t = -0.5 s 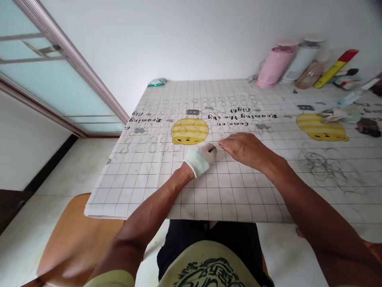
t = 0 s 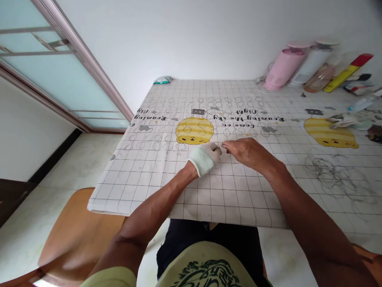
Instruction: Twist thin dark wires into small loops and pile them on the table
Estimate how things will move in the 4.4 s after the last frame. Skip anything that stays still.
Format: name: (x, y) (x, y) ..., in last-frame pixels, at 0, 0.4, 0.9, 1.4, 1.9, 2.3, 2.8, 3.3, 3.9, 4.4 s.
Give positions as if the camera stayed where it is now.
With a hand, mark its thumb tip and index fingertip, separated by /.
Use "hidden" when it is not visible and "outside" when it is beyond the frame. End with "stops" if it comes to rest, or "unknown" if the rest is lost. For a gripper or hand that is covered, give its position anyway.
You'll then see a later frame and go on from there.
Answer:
thin dark wire: (221, 147) (220, 140) (225, 145) (222, 144) (220, 145) (221, 154) (221, 157) (220, 153) (220, 148) (219, 149)
left hand: (218, 150)/(215, 157) (213, 132)/(217, 139) (226, 153)/(223, 152) (219, 149)/(221, 150) (216, 148)/(216, 148) (216, 153)/(217, 153) (217, 157)/(221, 156) (218, 153)/(220, 153) (217, 149)/(217, 153) (219, 153)/(216, 155)
right hand: (226, 148)/(231, 156) (230, 141)/(225, 142) (232, 140)/(227, 139) (228, 139)/(222, 141) (235, 149)/(225, 137) (230, 156)/(224, 155) (226, 158)/(224, 159) (223, 155)/(224, 158) (225, 147)/(223, 147) (224, 148)/(222, 153)

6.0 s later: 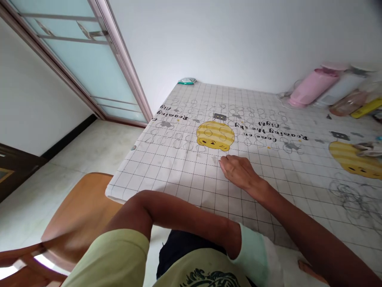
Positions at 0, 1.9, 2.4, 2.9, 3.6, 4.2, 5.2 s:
thin dark wire: hidden hidden hidden (378, 195) outside (339, 166) (252, 158)
right hand: (224, 161)/(227, 168) (299, 187)/(294, 173) outside (380, 191)/outside outside (351, 160)/(351, 165) (257, 156)/(250, 163)

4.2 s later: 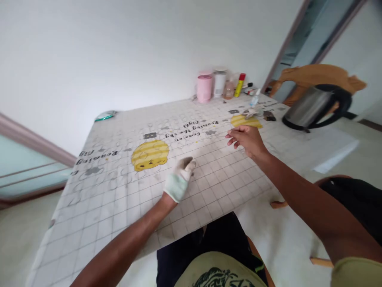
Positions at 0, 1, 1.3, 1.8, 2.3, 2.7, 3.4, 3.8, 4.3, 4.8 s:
thin dark wire: (226, 138) (177, 162) (176, 158) (174, 159) (175, 160) (174, 160) (176, 162) stops
left hand: (194, 163)/(194, 160) (172, 156)/(177, 160) (173, 162)/(177, 159) (173, 162)/(178, 164) (172, 166)/(177, 166) (173, 162)/(176, 167) (177, 165)/(177, 171) (177, 165)/(178, 170) (175, 165)/(176, 170) (176, 163)/(178, 167)
right hand: (227, 132)/(230, 134) (176, 160)/(178, 167) (176, 159)/(177, 166) (175, 160)/(178, 167) (177, 163)/(174, 168) (175, 161)/(178, 170) (174, 163)/(177, 171) (176, 162)/(178, 168) stops

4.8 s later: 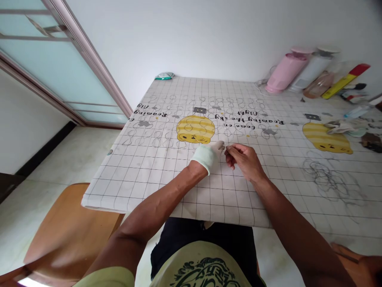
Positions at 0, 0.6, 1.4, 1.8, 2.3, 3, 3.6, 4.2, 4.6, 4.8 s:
right hand: (227, 147)/(226, 155) (239, 143)/(236, 137) (241, 144)/(235, 140) (242, 146)/(234, 142) (241, 147)/(232, 144) (241, 141)/(236, 141) (227, 149)/(229, 157) (239, 140)/(234, 136) (238, 142)/(232, 138) (237, 143)/(232, 137)

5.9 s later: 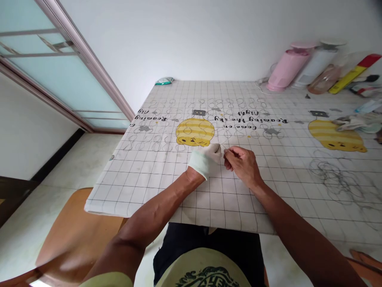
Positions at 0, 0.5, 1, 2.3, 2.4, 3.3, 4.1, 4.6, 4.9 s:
thin dark wire: hidden hidden hidden hidden hidden (343, 163) outside (377, 170) (370, 165)
right hand: (223, 151)/(225, 159) (235, 146)/(237, 156) (219, 150)/(222, 158) (225, 156)/(224, 161) (229, 162)/(228, 166) (348, 167)/(344, 168) outside outside outside

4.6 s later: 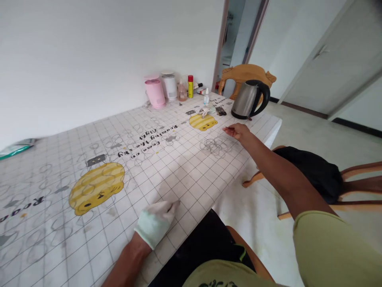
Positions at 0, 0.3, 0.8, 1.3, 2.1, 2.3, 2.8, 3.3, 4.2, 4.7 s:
thin dark wire: (223, 132) (218, 132) (196, 146) (149, 173) (140, 183) (138, 186) (137, 187) (136, 190) (138, 186) (136, 189)
left hand: (175, 202)/(165, 219) (175, 202)/(169, 217) (169, 198)/(169, 205) (161, 188)/(168, 189) (138, 188)/(145, 186) (136, 187)/(144, 184) (134, 184)/(140, 185) (132, 184)/(137, 186) (134, 185)/(137, 182) (132, 186)/(138, 183)
right hand: (225, 125)/(228, 124) (219, 127)/(220, 125) (196, 142)/(199, 140) (149, 170)/(153, 168) (142, 181)/(140, 181) (138, 184)/(138, 185) (143, 187)/(135, 187) (142, 186)/(135, 189) (142, 183)/(137, 183) (140, 186)/(139, 187)

